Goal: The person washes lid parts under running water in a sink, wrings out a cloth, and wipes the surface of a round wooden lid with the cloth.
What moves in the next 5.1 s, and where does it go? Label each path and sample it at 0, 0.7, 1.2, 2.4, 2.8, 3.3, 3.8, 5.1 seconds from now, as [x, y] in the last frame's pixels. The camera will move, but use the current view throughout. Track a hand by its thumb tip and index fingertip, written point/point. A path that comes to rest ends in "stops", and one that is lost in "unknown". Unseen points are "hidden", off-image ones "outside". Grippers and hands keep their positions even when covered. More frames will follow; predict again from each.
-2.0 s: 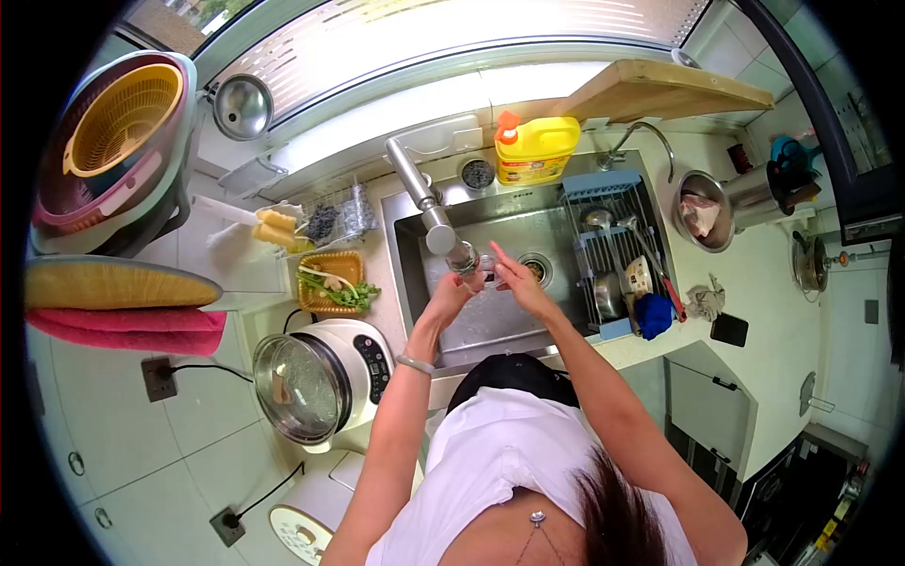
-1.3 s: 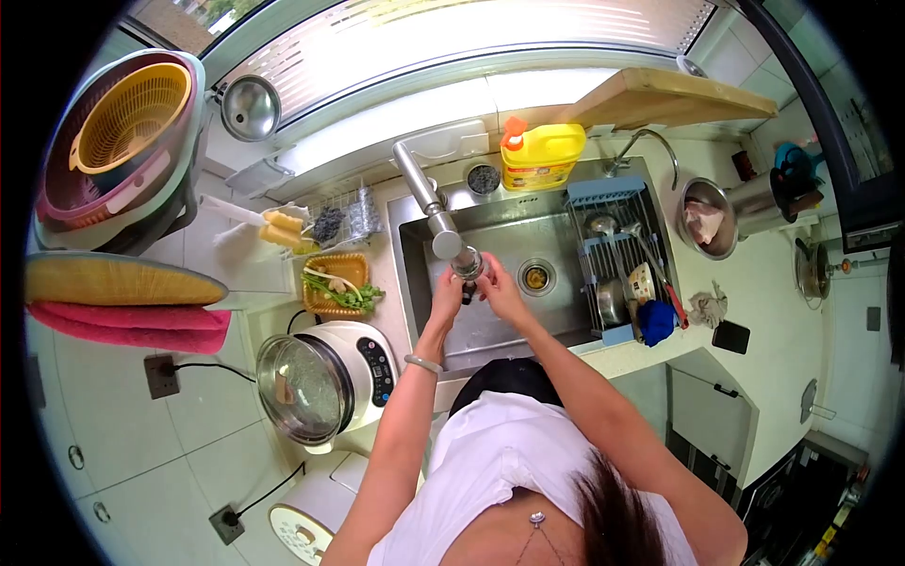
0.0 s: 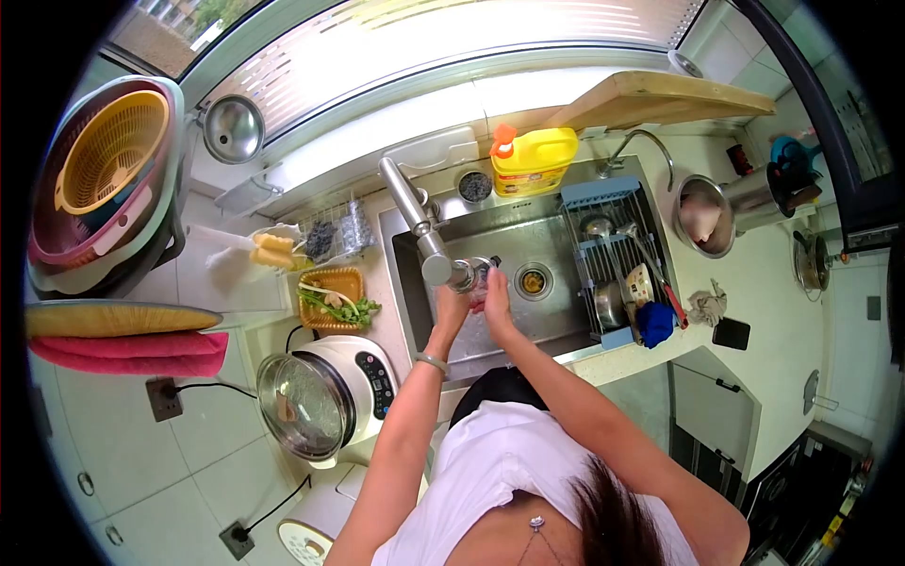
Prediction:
clear round plastic lid with black latch: [478, 275] [469, 266] [472, 270] [472, 285] [469, 285] [465, 300] [474, 290] [479, 288]
left hand: [474, 273]/[471, 272] [474, 272]/[462, 254] [482, 277]/[476, 259] [463, 288]/[464, 280] [478, 290]/[477, 277] [451, 286]/[462, 285] [467, 288]/[475, 281] [479, 285]/[484, 282]
right hand: [496, 268]/[482, 276] [465, 269]/[473, 256] [481, 253]/[469, 260] [475, 299]/[475, 286] [472, 299]/[469, 283] [471, 310]/[471, 285] [474, 285]/[479, 268] [473, 290]/[487, 272]

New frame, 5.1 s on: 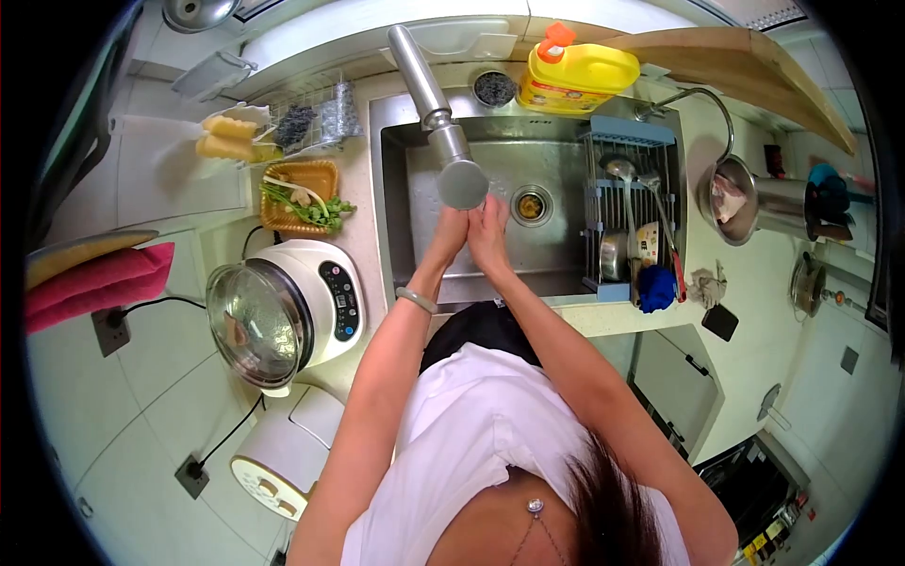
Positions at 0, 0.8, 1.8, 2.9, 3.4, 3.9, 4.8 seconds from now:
clear round plastic lid with black latch: [475, 205] [489, 214] hidden [507, 206] [540, 243] [517, 245] [499, 289]
left hand: [476, 201]/[482, 198] [475, 215]/[479, 217] [455, 200]/[448, 198] [466, 160]/[462, 154] [460, 260]/[465, 248] [459, 277]/[462, 265] [468, 274]/[466, 261]
right hand: [469, 206]/[489, 188] [511, 176]/[486, 197] [458, 202]/[460, 203] [520, 229]/[519, 203] [546, 275]/[533, 267] [533, 251]/[537, 224] [516, 293]/[518, 247]

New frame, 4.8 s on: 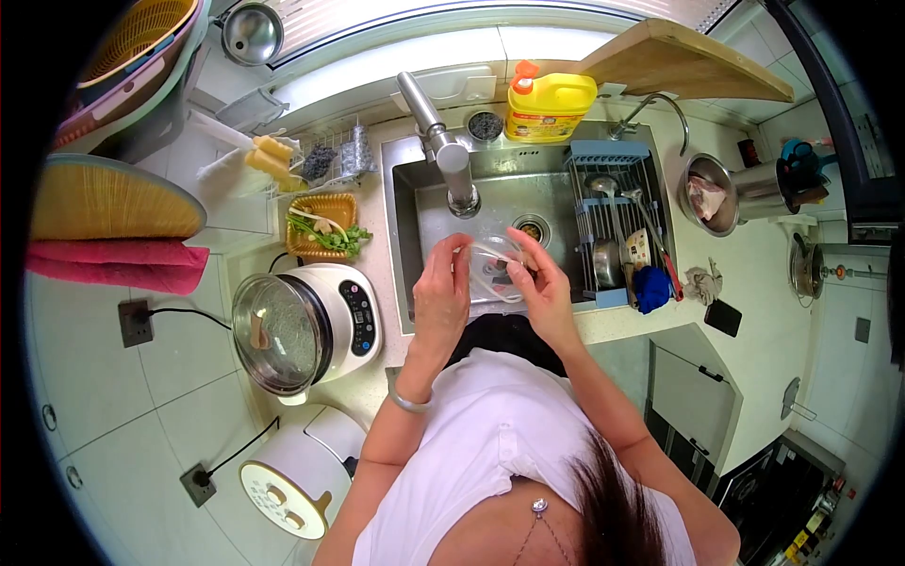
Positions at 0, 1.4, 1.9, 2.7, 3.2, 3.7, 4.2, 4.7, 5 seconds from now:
clear round plastic lid with black latch: [493, 266] [498, 283] [481, 270] [499, 259] [501, 250] [497, 239] [502, 257] [496, 269] [487, 263]
translucent white silicone sealing ring: [492, 260] [499, 279] [483, 260] [497, 257] [500, 247] [495, 236] [500, 252] [497, 263] [489, 259]
left hand: [467, 253]/[464, 243] [467, 260]/[467, 252] [447, 251]/[448, 227] [472, 270]/[481, 255] [484, 269]/[486, 252] [479, 257]/[476, 241] [487, 271]/[485, 250] [470, 274]/[477, 257] [464, 272]/[464, 252]
right hand: [508, 267]/[507, 233] [527, 254]/[524, 254] [520, 276]/[527, 239] [531, 259]/[533, 223] [515, 270]/[520, 228] [526, 238]/[531, 217] [526, 241]/[527, 227] [528, 251]/[526, 238] [523, 268]/[523, 256]

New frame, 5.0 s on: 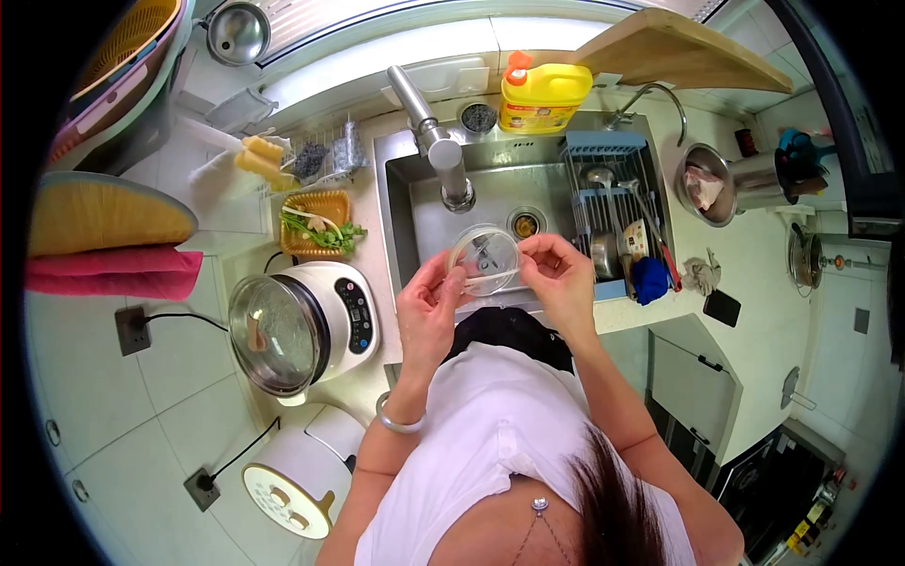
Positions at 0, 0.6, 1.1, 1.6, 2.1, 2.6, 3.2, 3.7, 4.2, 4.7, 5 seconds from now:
clear round plastic lid with black latch: [484, 259] [478, 256] [480, 256] [472, 252] [479, 246] [485, 253] [478, 256] [477, 249] [481, 243] [487, 241] [491, 242]
left hand: [460, 269]/[459, 249] [459, 277]/[452, 254] [460, 279]/[449, 257] [446, 269]/[445, 250] [452, 257]/[458, 242] [463, 261]/[461, 242] [451, 257]/[452, 242] [452, 260]/[450, 244] [461, 261]/[455, 241] [471, 258]/[468, 239] [473, 256]/[467, 239]
right hand: [521, 263]/[520, 251] [507, 268]/[501, 256] [503, 264]/[495, 260] [497, 278]/[497, 264] [497, 277]/[490, 251] [516, 236]/[516, 232] [510, 261]/[511, 255] [505, 265]/[501, 259] [506, 261]/[503, 251] [501, 265]/[501, 250] [497, 265]/[499, 252]

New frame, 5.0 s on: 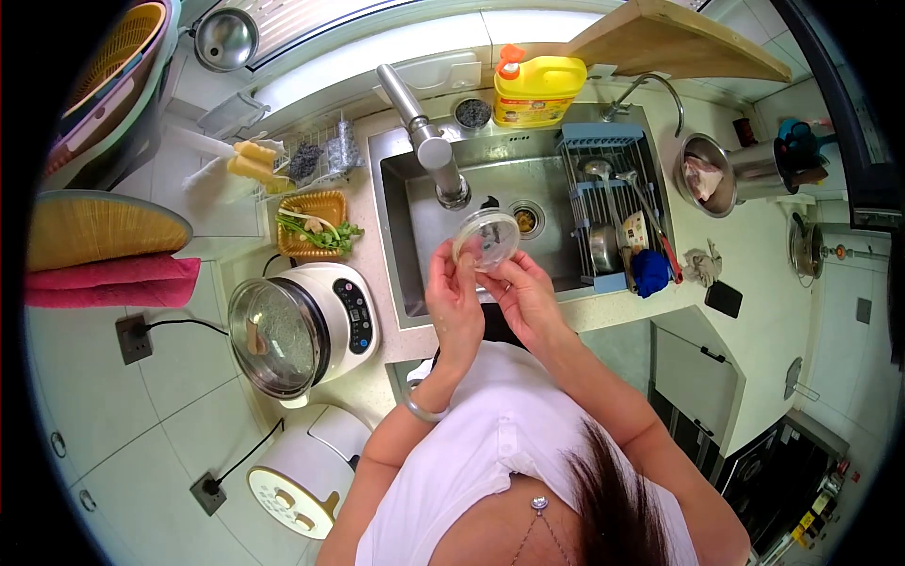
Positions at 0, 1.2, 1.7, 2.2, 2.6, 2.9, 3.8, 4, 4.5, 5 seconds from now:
clear round plastic lid with black latch: [486, 239] [484, 246] [493, 244] [491, 242] [488, 240] [526, 219] [467, 208] [461, 205] [466, 205] [482, 210]
translucent white silicone sealing ring: [486, 239] [484, 246] [493, 244] [491, 242] [488, 240] [526, 219] [467, 208] [461, 205] hidden hidden
left hand: [468, 254]/[462, 237] [462, 258]/[459, 236] [465, 267]/[457, 223] [490, 280]/[457, 218] [474, 265]/[457, 221] [441, 246]/[453, 234] [439, 149]/[440, 129] [441, 163]/[447, 139] [467, 215]/[470, 193] [469, 207]/[473, 203]
right hand: [494, 262]/[495, 249] [503, 256]/[496, 232] [512, 250]/[502, 242] [514, 248]/[504, 246] [524, 240]/[505, 240] [561, 219]/[539, 220] [484, 210]/[475, 210] [478, 207]/[469, 207] [473, 204]/[464, 207] [488, 205]/[494, 193]

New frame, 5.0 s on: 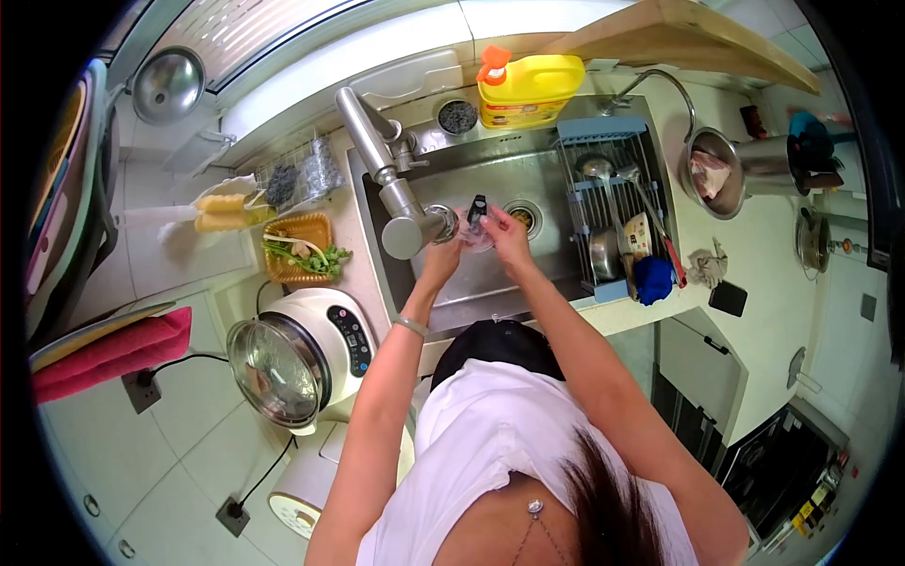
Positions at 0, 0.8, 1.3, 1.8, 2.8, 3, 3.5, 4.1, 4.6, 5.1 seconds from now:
clear round plastic lid with black latch: [474, 224] [458, 226] [509, 216] [517, 256] [524, 312] [524, 300] [509, 285] [513, 311] [506, 318] [473, 324]
translucent white silicone sealing ring: hidden hidden [506, 216] [515, 254] [521, 312] [524, 300] [507, 285] [512, 311] [504, 317] [470, 324]
left hand: [460, 222]/[464, 217] [437, 229]/[435, 217] [442, 180]/[443, 172] [495, 287]/[493, 261] [501, 345]/[496, 317] [496, 342]/[494, 315] [490, 313]/[481, 288] [489, 345]/[483, 315] [496, 332]/[485, 314] [463, 333]/[447, 324]
right hand: [480, 219]/[486, 203] [462, 233]/[465, 212] [522, 228]/[529, 205] [526, 273]/[530, 247] [552, 278]/[556, 269] [555, 285]/[567, 255] [540, 304]/[538, 285] [529, 328]/[543, 316] [512, 326]/[522, 287] [520, 336]/[519, 298]

